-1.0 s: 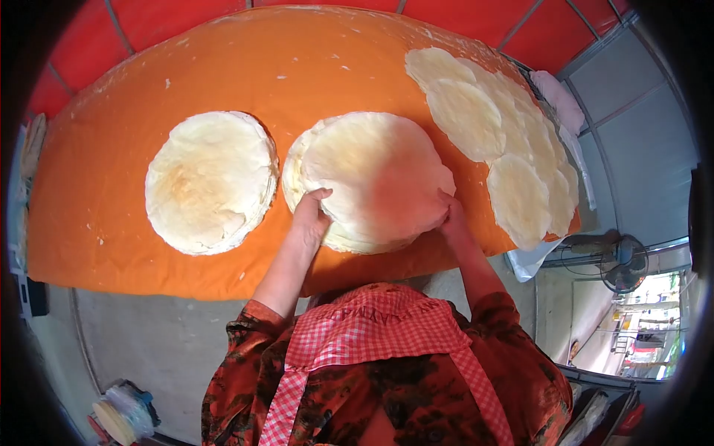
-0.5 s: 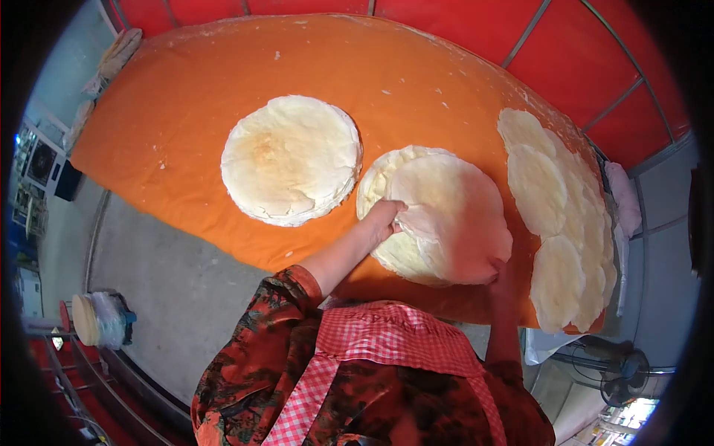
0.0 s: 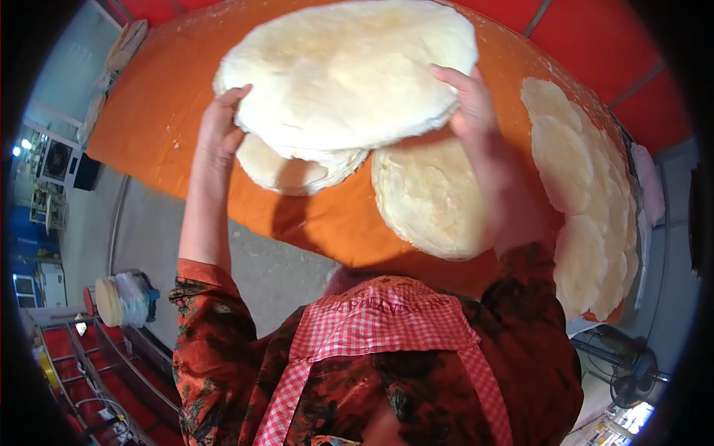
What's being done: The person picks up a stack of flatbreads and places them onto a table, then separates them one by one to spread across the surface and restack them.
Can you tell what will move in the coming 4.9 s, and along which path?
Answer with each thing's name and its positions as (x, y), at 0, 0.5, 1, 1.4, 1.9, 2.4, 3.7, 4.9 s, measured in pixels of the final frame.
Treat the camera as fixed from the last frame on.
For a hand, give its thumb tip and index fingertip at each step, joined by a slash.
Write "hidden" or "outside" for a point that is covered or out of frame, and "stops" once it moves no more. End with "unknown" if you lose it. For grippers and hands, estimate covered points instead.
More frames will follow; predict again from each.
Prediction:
stack of round pale flatbreads: (348, 74) (301, 122) (309, 126) (301, 125) (308, 128) stops
single thin round flatbread: (435, 192) (435, 192) (435, 192) (435, 192) (435, 192) (435, 192) (435, 192) (454, 156)
left hand: (250, 88)/(259, 83) (243, 143)/(245, 141) (243, 111)/(246, 107) (240, 107)/(240, 100) (266, 147)/(262, 116) (290, 184)/(297, 153) (316, 209)/(312, 187) (406, 215)/(399, 204)
right hand: (433, 71)/(436, 49) (350, 134)/(355, 122) (360, 132)/(373, 126) (342, 102)/(357, 87) (331, 108)/(345, 88) (290, 84)/(299, 70) (434, 228)/(442, 204) (483, 182)/(479, 171)

